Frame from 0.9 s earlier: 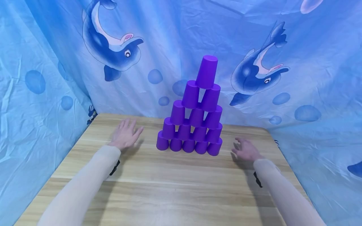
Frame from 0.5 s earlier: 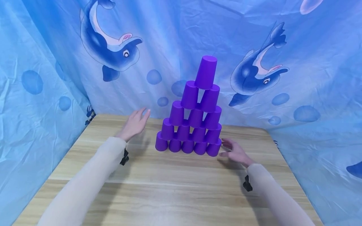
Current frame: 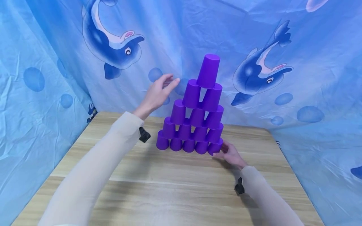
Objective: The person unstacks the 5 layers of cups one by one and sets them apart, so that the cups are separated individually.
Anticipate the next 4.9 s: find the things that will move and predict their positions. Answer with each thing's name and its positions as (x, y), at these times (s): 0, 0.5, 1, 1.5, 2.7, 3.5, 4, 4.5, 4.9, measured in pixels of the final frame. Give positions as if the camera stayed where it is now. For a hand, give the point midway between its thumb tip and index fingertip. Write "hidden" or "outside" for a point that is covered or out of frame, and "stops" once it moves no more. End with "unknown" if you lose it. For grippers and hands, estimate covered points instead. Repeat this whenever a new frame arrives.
purple plastic cup: (209, 70) (209, 70) (209, 71) (209, 71) (180, 66) (135, 97) (113, 117) (90, 126) (85, 127)
left hand: (173, 76) (201, 64) (207, 67) (209, 70) (178, 64) (131, 95) (108, 116) (83, 125) (77, 127)

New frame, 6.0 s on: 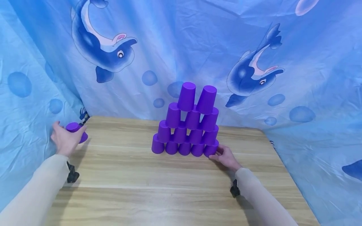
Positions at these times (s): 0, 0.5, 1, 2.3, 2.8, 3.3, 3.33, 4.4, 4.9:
purple plastic cup: (187, 97) (187, 97) (187, 97) (187, 96) (175, 88) (149, 90) (146, 91) (108, 126) (95, 133)
left hand: (65, 124) (104, 99) (155, 100) (186, 95) (172, 86) (145, 88) (143, 89) (100, 124) (86, 132)

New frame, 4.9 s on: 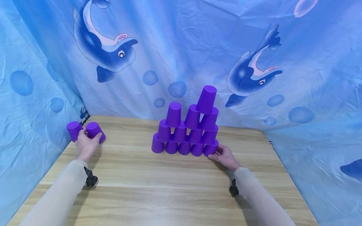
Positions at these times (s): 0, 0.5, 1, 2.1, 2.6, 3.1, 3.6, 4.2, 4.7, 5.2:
purple plastic cup: (206, 99) (206, 99) (206, 99) (206, 99) (206, 99) (206, 99) (206, 99) (208, 99) (207, 99) (191, 90)
left hand: (86, 131) (84, 132) (85, 131) (125, 98) (155, 91) (184, 90) (199, 91) (208, 95) (207, 94) (190, 84)

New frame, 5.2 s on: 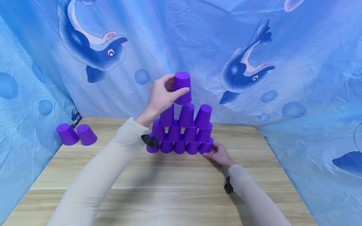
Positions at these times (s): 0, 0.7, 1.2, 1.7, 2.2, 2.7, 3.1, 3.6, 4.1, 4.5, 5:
purple plastic cup: (183, 88) (142, 101) (126, 122) (113, 133) (108, 135) (105, 134) (103, 135) (103, 134) stops
left hand: (181, 82) (138, 95) (121, 117) (105, 130) (100, 133) (97, 132) (94, 133) (94, 129) (111, 119) (142, 119) (159, 115)

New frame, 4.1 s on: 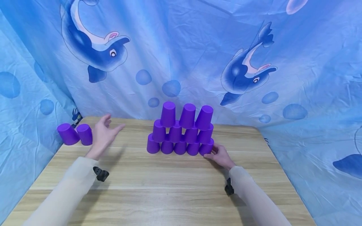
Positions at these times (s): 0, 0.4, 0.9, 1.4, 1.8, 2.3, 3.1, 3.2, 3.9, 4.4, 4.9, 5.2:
purple plastic cup: (168, 114) (168, 114) (168, 114) (169, 113) (169, 114) (158, 111) (129, 125) (128, 127) (120, 135) stops
left hand: (112, 119) (144, 120) (161, 115) (166, 113) (166, 112) (154, 109) (124, 123) (121, 126) (113, 134) (112, 134) (112, 119) (126, 110)

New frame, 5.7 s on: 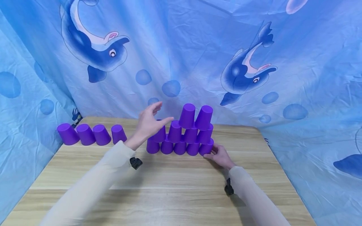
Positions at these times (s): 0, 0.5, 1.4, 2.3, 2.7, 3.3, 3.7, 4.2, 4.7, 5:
purple plastic cup: (187, 116) (187, 116) (187, 115) (153, 108) (139, 117) (134, 134) stops
left hand: (164, 110) (181, 116) (185, 115) (150, 108) (135, 117) (128, 134) (126, 136) (127, 136) (127, 133) (129, 121)

